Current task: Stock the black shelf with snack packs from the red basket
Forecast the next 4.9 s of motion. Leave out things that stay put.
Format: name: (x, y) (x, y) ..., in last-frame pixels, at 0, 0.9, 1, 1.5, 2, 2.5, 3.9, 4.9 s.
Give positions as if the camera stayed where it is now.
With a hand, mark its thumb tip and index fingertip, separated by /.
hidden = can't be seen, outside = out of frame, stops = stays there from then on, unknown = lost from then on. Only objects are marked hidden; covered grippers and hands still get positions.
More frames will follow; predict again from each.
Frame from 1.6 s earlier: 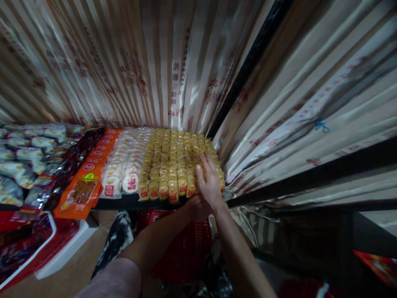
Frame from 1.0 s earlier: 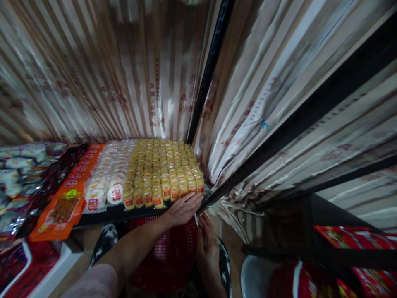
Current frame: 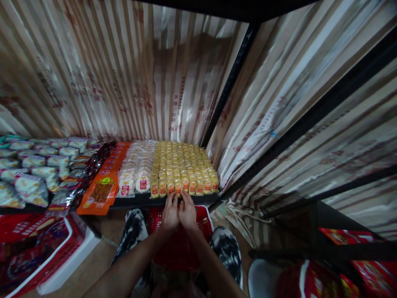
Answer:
left hand: (177, 205)/(179, 194) (173, 209)/(177, 193) (174, 208)/(178, 193) (162, 205)/(163, 191) (161, 195)/(155, 184) (156, 198)/(151, 186) (156, 193)/(151, 183) (154, 186)/(150, 178)

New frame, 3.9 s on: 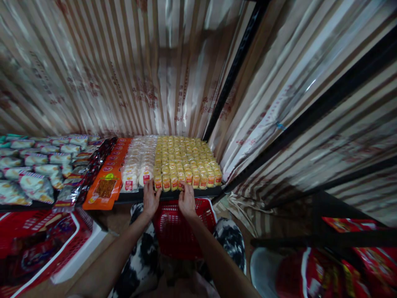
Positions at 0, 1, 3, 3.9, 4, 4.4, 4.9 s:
left hand: (160, 188)/(154, 178) (158, 181)/(153, 174) (161, 225)/(162, 220) (134, 186)/(137, 175) (135, 186)/(137, 175) (133, 180)/(126, 169) (133, 179)/(127, 169)
right hand: (184, 195)/(180, 183) (184, 194)/(185, 183) (150, 224)/(149, 214) (145, 193)/(145, 182) (144, 194)/(145, 183) (141, 188)/(139, 179) (142, 188)/(140, 178)

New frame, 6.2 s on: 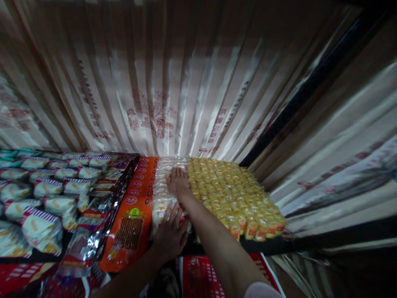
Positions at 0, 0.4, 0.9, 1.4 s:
right hand: (168, 177)/(175, 169) (167, 174)/(173, 165) (168, 171)/(174, 163) (153, 176)/(154, 172)

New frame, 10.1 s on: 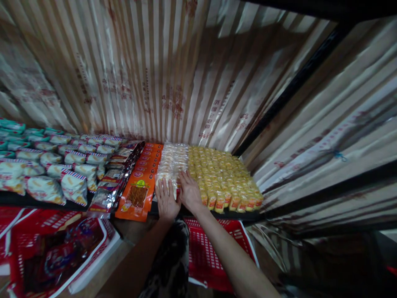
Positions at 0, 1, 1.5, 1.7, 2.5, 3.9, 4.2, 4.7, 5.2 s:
right hand: (181, 186)/(179, 175) (178, 176)/(176, 163) (166, 169)/(163, 160) (166, 170)/(163, 162) (171, 158)/(174, 153) (170, 150)/(175, 145) (172, 152)/(177, 148) (162, 150)/(165, 146) (163, 147)/(165, 145)

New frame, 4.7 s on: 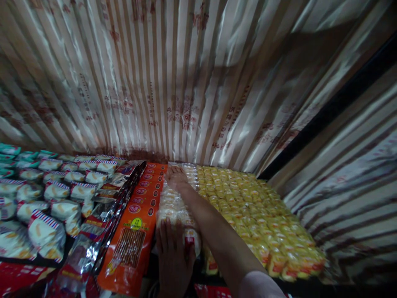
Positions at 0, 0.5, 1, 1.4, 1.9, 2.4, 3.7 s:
left hand: (191, 243)/(181, 222) (191, 242)/(182, 222) (188, 242)/(184, 224) (190, 246)/(182, 225) (190, 255)/(187, 236) outside/(218, 289) outside/(267, 284)
right hand: (165, 174)/(169, 168) (166, 170)/(169, 166) (183, 171)/(186, 166) (209, 183)/(207, 174) outside outside/(251, 273) outside/(292, 282)

